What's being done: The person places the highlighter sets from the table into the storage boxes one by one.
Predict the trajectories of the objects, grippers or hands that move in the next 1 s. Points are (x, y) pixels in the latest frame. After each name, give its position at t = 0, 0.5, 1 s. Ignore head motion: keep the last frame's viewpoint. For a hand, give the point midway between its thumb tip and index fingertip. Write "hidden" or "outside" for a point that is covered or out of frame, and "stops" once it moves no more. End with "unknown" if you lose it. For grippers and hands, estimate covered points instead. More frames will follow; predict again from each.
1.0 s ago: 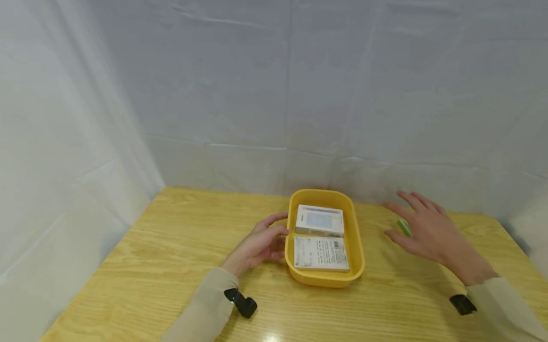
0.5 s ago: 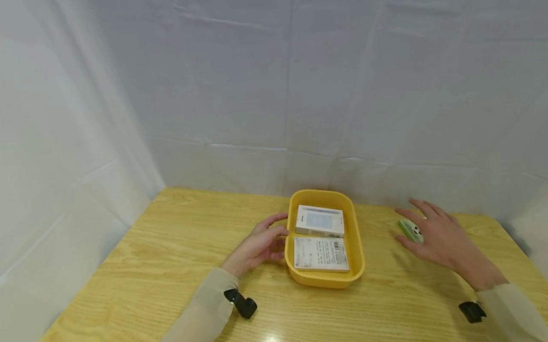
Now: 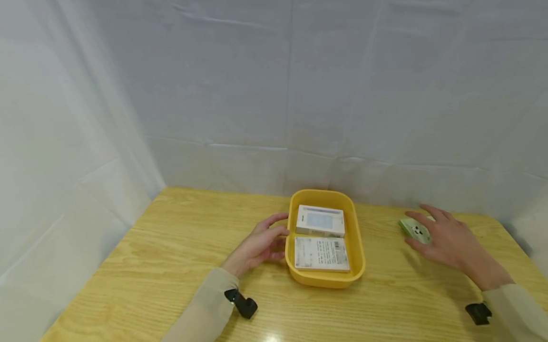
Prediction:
right hand: (394, 225) (406, 232) (404, 234)

